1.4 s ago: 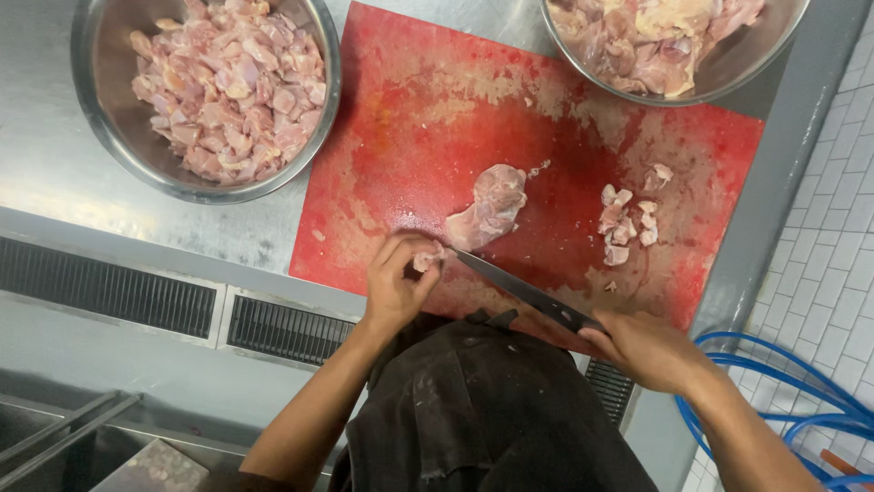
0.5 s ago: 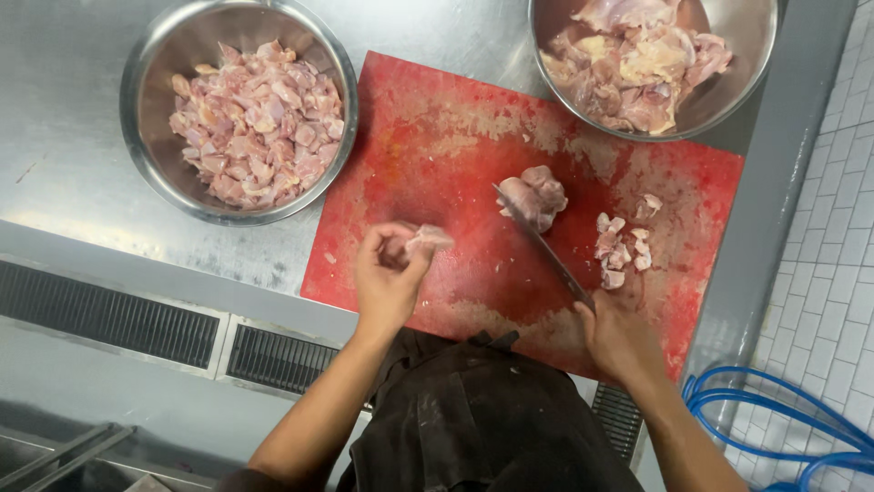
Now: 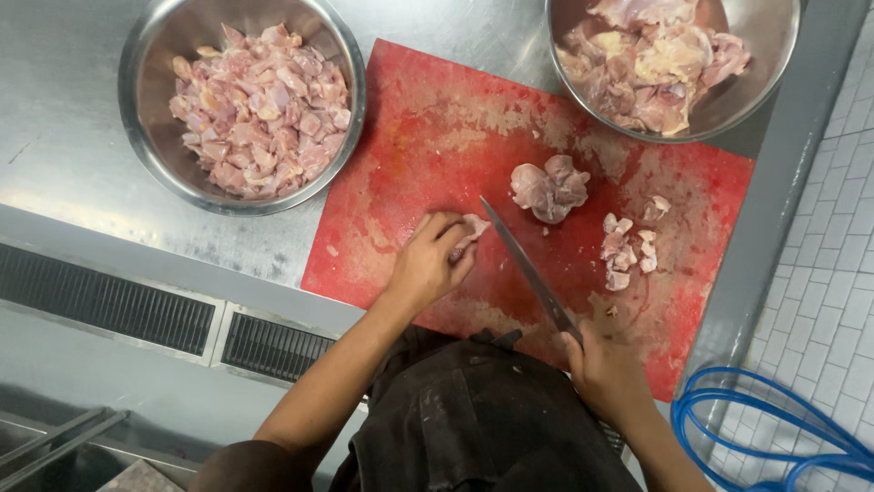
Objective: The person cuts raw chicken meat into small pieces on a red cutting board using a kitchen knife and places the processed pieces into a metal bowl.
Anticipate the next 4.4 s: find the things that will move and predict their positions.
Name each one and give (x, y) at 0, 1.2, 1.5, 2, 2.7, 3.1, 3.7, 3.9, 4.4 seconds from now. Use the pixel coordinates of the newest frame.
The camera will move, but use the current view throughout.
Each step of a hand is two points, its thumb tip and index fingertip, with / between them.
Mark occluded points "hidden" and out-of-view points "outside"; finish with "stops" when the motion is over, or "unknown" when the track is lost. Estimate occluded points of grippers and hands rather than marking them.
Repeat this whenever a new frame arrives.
kitchen knife with green handle: (538, 284) (539, 267) (533, 292) (495, 252) (610, 283) (621, 284) (642, 306) (638, 304) (621, 289)
large raw chicken piece: (549, 189) (549, 189) (549, 189) (549, 189) (549, 189) (549, 189) (552, 201) (570, 194) (518, 199)
left hand: (469, 248)/(469, 232) (471, 244)/(471, 225) (468, 243)/(473, 229) (452, 227)/(456, 215) (489, 251)/(490, 234) (327, 118)/(298, 84) (580, 210)/(552, 192) (580, 196)/(574, 175) (507, 196)/(507, 184)
right hand: (566, 340)/(577, 336) (563, 316)/(575, 317) (568, 342)/(582, 341) (523, 298)/(539, 300) (605, 341)/(606, 363) (610, 340)/(611, 364) (620, 360)/(617, 377) (620, 359)/(616, 372) (610, 343)/(609, 366)

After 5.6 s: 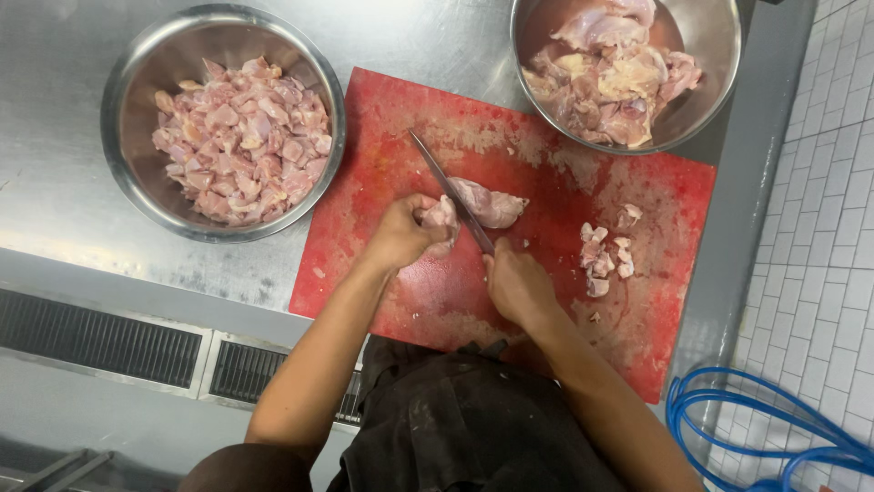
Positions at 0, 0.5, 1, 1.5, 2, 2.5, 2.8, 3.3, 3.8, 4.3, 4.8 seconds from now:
kitchen knife with green handle: (466, 216) (534, 233) (536, 279) (492, 245) (507, 264) (522, 278) (508, 276) (511, 281) (480, 263) (498, 265) (452, 252)
large raw chicken piece: (488, 205) (537, 209) (529, 202) stops
raw chicken slice: (440, 219) (483, 218) (477, 230) (476, 226) (432, 213) (450, 232) (453, 227) (450, 229) (446, 229) (429, 234) (428, 244)
left hand: (450, 233)/(446, 212) (473, 244)/(477, 224) (467, 263)/(475, 245) (465, 258)/(480, 238) (434, 216)/(436, 195) (449, 244)/(452, 224) (447, 239)/(464, 216) (438, 248)/(440, 233) (440, 244)/(445, 230) (431, 250)/(431, 236) (429, 250)/(428, 238)
right hand: (488, 258)/(502, 260) (549, 279)/(565, 279) (575, 326)/(587, 320) (528, 290)/(545, 292) (539, 304)/(555, 302) (555, 327)/(569, 318) (539, 321)/(556, 318) (541, 322)/(557, 318) (516, 307)/(531, 309) (530, 317)/(547, 314) (484, 290)/(499, 288)

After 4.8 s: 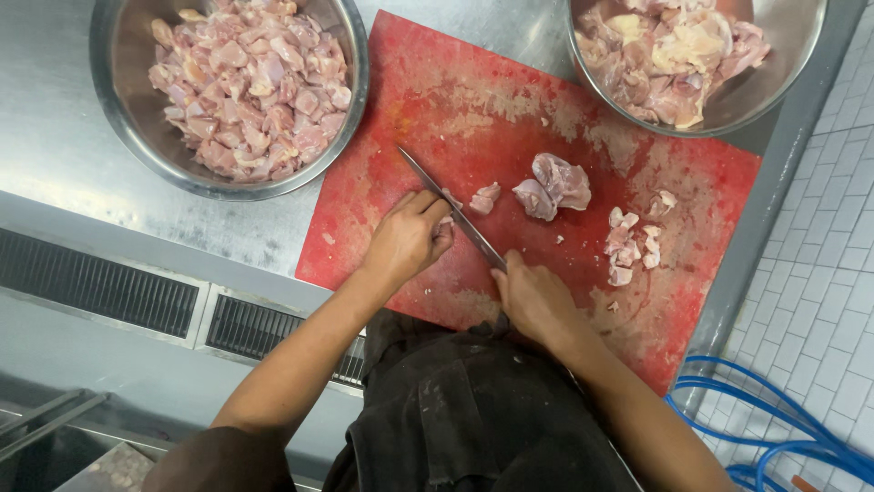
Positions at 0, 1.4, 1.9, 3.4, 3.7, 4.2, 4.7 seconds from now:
kitchen knife with green handle: (468, 228) (601, 245) (600, 261) (521, 255) (533, 252) (492, 229) (518, 251)
small raw chicken chunk: (534, 198) (534, 198) (510, 207) (472, 198) (462, 206) (457, 205) (450, 208)
left hand: (446, 225)/(446, 213) (464, 176)/(471, 156) (508, 201)/(498, 218) (460, 204)/(458, 195) (462, 217)/(463, 199) (460, 215)/(463, 204) (454, 217)/(451, 200)
right hand: (499, 271)/(515, 270) (590, 308)/(591, 319) (595, 321)/(599, 331) (556, 305)/(570, 303) (560, 310)/(574, 304) (526, 281)/(541, 282) (545, 301)/(560, 300)

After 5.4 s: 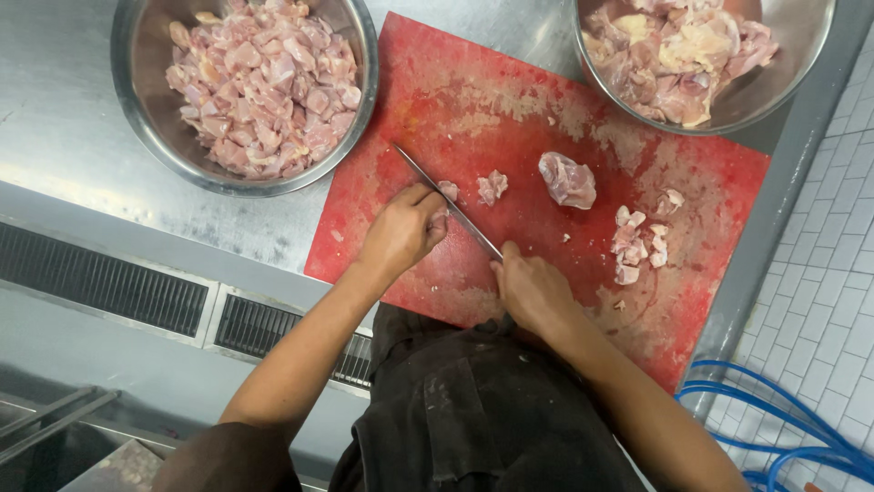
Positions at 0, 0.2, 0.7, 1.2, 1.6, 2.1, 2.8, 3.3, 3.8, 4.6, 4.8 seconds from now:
kitchen knife with green handle: (464, 220) (491, 255) (606, 246) (619, 271) (630, 290) (623, 283) (560, 288) (519, 229) (535, 263) (522, 258) (493, 216)
large raw chicken piece: (567, 180) (567, 180) (567, 180) (567, 180) (569, 204) (554, 169) (523, 205) (523, 197) (531, 192) stops
small raw chicken chunk: (442, 198) (419, 200) (507, 208) hidden hidden hidden hidden hidden hidden hidden hidden
thin raw chicken strip: hidden hidden hidden hidden hidden hidden hidden hidden (474, 191) (482, 205) (482, 207)
left hand: (439, 218)/(442, 205) (417, 201)/(417, 187) (513, 216)/(506, 203) (400, 114)/(387, 101) (558, 210)/(558, 184) (556, 181)/(565, 148) (494, 239)/(507, 228) (494, 240)/(507, 227) (475, 179)/(480, 187) (478, 223)/(480, 207) (476, 226)/(484, 208)
right hand: (495, 264)/(511, 265) (527, 302)/(542, 298) (600, 313)/(602, 320) (612, 329)/(615, 338) (614, 343)/(612, 360) (611, 340)/(611, 350) (588, 344)/(610, 303) (546, 285)/(562, 287) (560, 310)/(576, 307) (551, 312)/(567, 312) (517, 267)/(533, 270)

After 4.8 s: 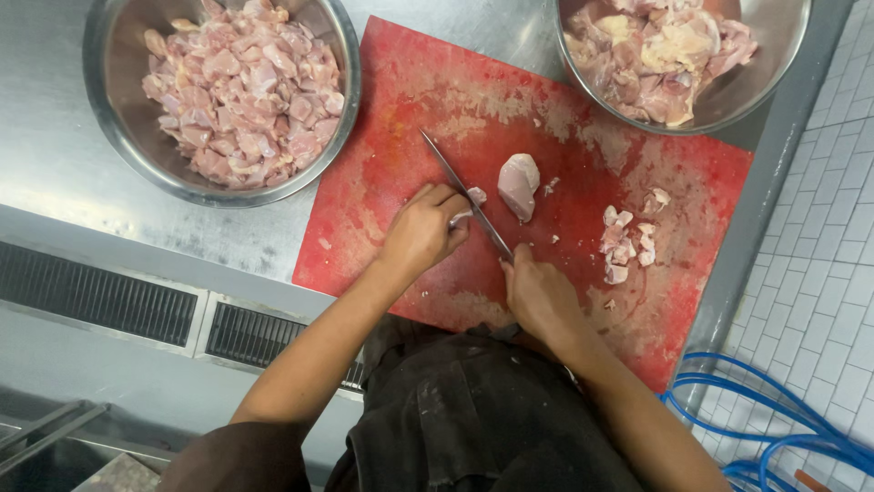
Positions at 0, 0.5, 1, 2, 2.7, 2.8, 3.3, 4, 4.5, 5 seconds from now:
kitchen knife with green handle: (479, 213) (515, 276) (475, 241) (592, 262) (609, 282) (608, 286) (548, 275) (506, 238) (541, 247) (552, 262)
large raw chicken piece: (519, 186) (519, 186) (519, 186) (519, 186) (536, 188) (535, 178) (492, 223) (505, 212) (545, 221) (553, 219)
thin raw chicken strip: (467, 205) (455, 210) (438, 210) (416, 172) hidden hidden hidden hidden hidden hidden
left hand: (462, 224)/(469, 207) (442, 231)/(444, 218) (429, 213)/(427, 202) (427, 188)/(414, 180) (526, 205)/(536, 192) (523, 181)/(524, 170) (464, 226)/(480, 210) (474, 231)/(487, 214) (479, 228)/(487, 211) (494, 219)/(500, 189)
right hand: (504, 264)/(520, 267) (552, 329)/(562, 315) (506, 287)/(522, 286) (582, 320)/(585, 328) (594, 341)/(592, 355) (593, 344)/(592, 360) (564, 330)/(571, 327) (528, 298)/(544, 301) (553, 304)/(568, 304) (565, 318)/(576, 316)

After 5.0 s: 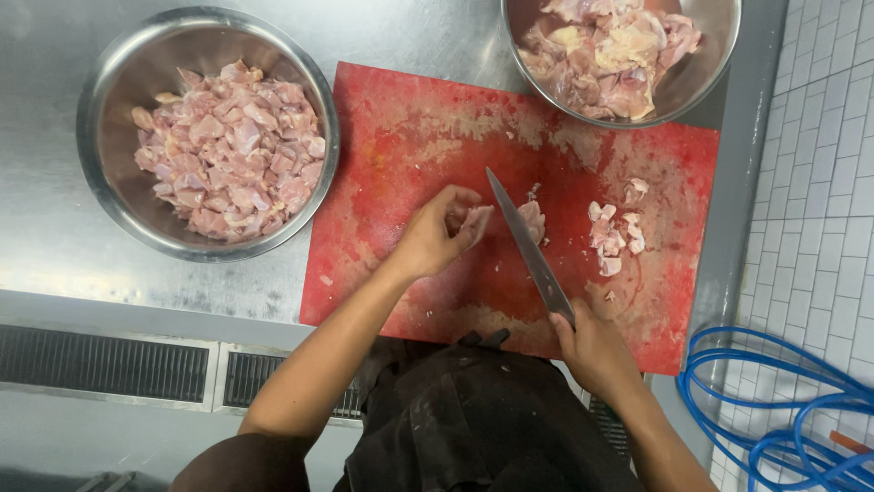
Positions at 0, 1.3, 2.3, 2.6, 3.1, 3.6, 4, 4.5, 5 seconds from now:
kitchen knife with green handle: (537, 262) (517, 278) (528, 283) (499, 271) (525, 274) (570, 260) (582, 257) (604, 276) (546, 286)
large raw chicken piece: (531, 221) (531, 221) (531, 221) (531, 221) (531, 221) (531, 221) (531, 221) (535, 231) (487, 221)
left hand: (473, 230)/(474, 201) (453, 230)/(466, 207) (451, 246)/(455, 227) (448, 238)/(454, 228) (441, 217)/(451, 188) (475, 214)/(474, 214) (258, 115)/(238, 86) (540, 233)/(528, 216) (476, 252)/(480, 237)
right hand: (556, 316)/(568, 312) (549, 332)/(561, 320) (556, 337)/(567, 324) (528, 317)/(543, 316) (543, 324)/(552, 320) (568, 320)/(572, 327) (580, 317)/(583, 328) (592, 335)/(595, 349) (573, 340)/(574, 313)

